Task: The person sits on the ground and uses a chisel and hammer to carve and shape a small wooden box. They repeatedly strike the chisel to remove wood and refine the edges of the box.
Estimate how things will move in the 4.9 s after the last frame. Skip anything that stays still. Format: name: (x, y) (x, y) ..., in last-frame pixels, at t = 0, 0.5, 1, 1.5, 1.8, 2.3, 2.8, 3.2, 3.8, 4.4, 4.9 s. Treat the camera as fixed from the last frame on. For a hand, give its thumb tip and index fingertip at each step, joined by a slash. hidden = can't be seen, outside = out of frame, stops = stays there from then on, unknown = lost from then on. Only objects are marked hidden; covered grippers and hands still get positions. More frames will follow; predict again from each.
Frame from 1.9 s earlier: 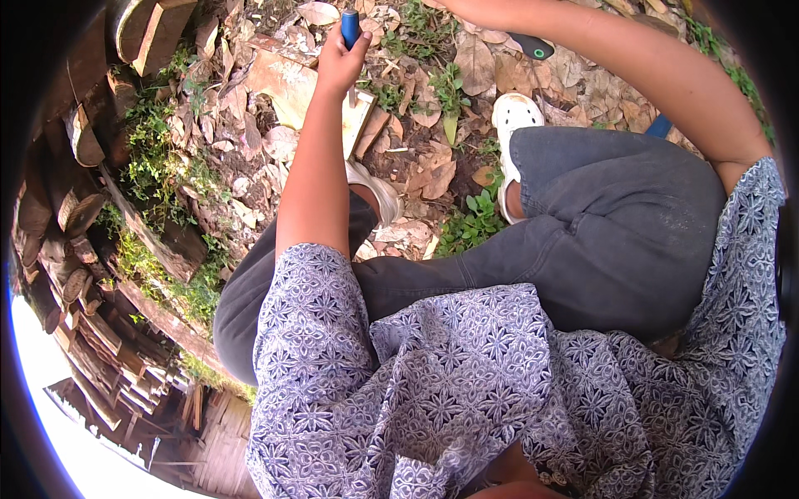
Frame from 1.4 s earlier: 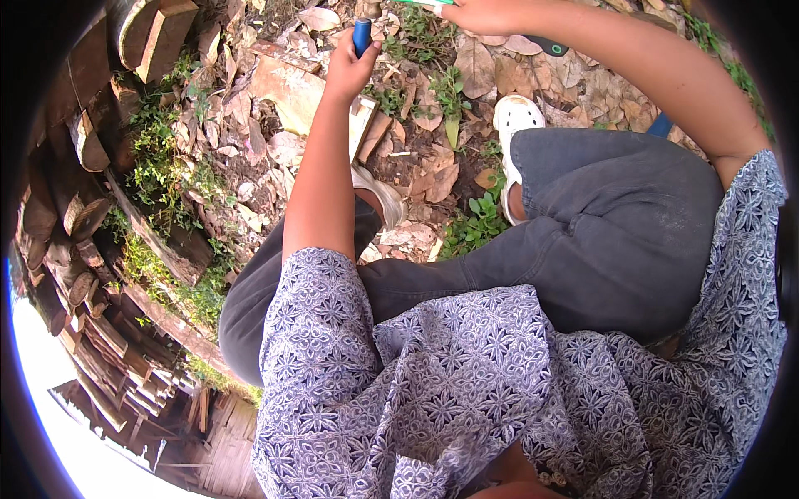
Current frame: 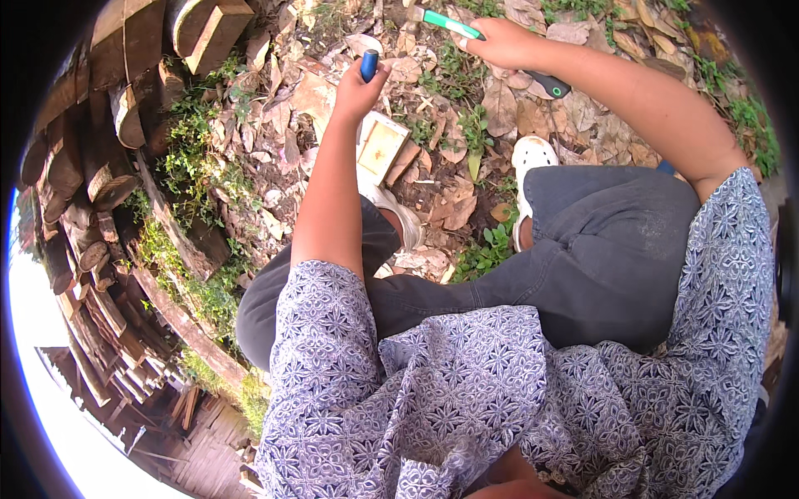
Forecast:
blue-handled chisel: (368, 69) (301, 61) (319, 79) (398, 26) (381, 46) (424, 41) (407, 47) (411, 46) (419, 46) (428, 46) (436, 45)
hammer with green and black handle: (479, 36) outside outside outside outside outside outside outside outside outside outside
small pale wooden box: (378, 146) (378, 146) (378, 146) (378, 146) (375, 145) (374, 146) (371, 147) (353, 132) (341, 134) (345, 129) (349, 133)
left hand: (390, 69)/(381, 73) (299, 72)/(313, 49) (354, 94)/(333, 49) (431, 168)/(398, 143) (396, 159)/(387, 147) (391, 159)/(386, 152) (394, 159)/(383, 151) (371, 135)/(355, 132) (358, 135)/(352, 131) (367, 129)/(365, 134) (376, 128)/(366, 132)
right hand: (464, 44)/(479, 46) (394, 13)/(403, 6) (322, 58)/(365, 5) outside (361, 10)/outside (402, 0)/outside (382, 9)/outside (388, 8)/outside (393, 11)/outside (403, 7)/outside (414, 8)/outside

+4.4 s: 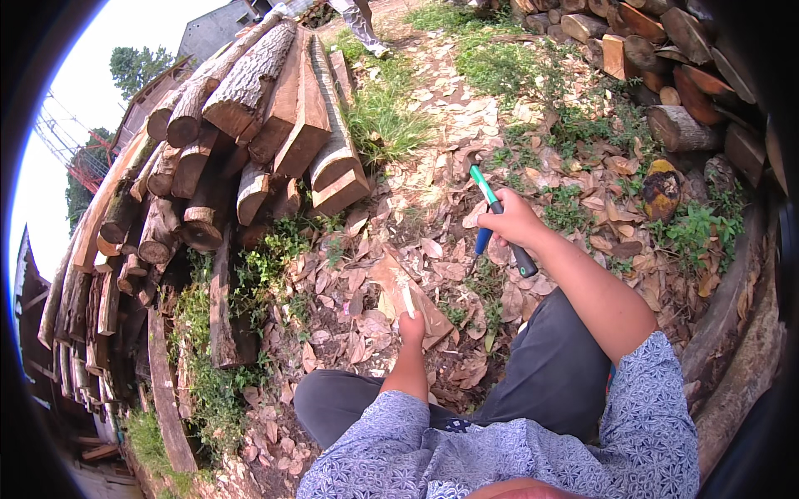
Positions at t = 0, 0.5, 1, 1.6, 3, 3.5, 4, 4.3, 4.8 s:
blue-handled chisel: (482, 243) (485, 243) (480, 246) (484, 246) (489, 249) (469, 258) stops
hammer with green and black handle: (496, 206) (499, 207) (493, 207) (497, 210) (507, 211) (492, 225) (502, 230) (493, 233) (502, 238)
small pale wooden box: (408, 299) (410, 302) (414, 300) (428, 315) (431, 316) (419, 321) (429, 318) stops
left hand: (417, 310)/(413, 314) (424, 310)/(415, 312) (416, 302)/(410, 302) (423, 327)/(415, 325) (424, 325)/(413, 327) (403, 328)/(397, 332) (420, 320)/(411, 321) (414, 328)/(406, 324) (423, 323)/(421, 322)
right hand: (477, 220)/(492, 200) (481, 222)/(496, 202) (475, 223)/(490, 203) (478, 227)/(494, 207) (490, 220)/(497, 212) (467, 228)/(475, 219) (477, 232)/(486, 223) (466, 233)/(475, 223) (470, 234)/(479, 223)

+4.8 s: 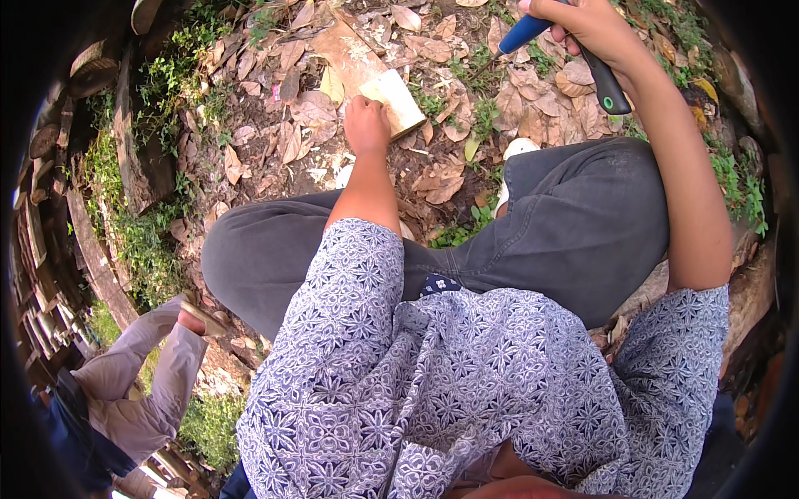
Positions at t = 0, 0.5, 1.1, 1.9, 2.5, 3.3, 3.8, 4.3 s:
blue-handled chisel: (512, 41) (517, 40) (519, 42) (518, 42) (513, 39) (509, 39) (482, 15) (489, 51)
hammer with green and black handle: (577, 32) (605, 62) (608, 67) (607, 66) (608, 68) (590, 50) (536, 4) outside
left hand: (384, 110)/(380, 108) (360, 106)/(353, 106) (405, 104)/(372, 95) (396, 99)/(389, 99) outside unknown
right hand: (527, 1)/outside (536, 1)/outside (541, 2)/outside (537, 2)/outside outside outside outside (485, 36)/(492, 5)

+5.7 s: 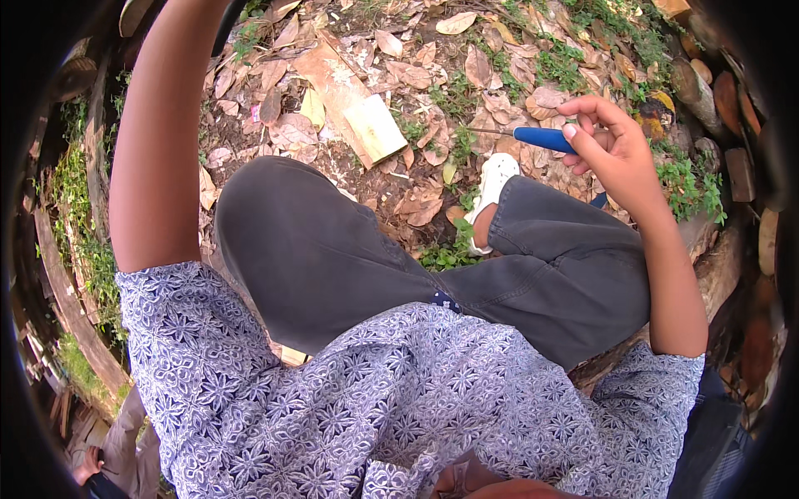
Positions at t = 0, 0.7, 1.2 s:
blue-handled chisel: (527, 136) (398, 157) (399, 168)
right hand: (566, 130)/(558, 112) (405, 193)/(404, 161) (401, 183)/(402, 161)

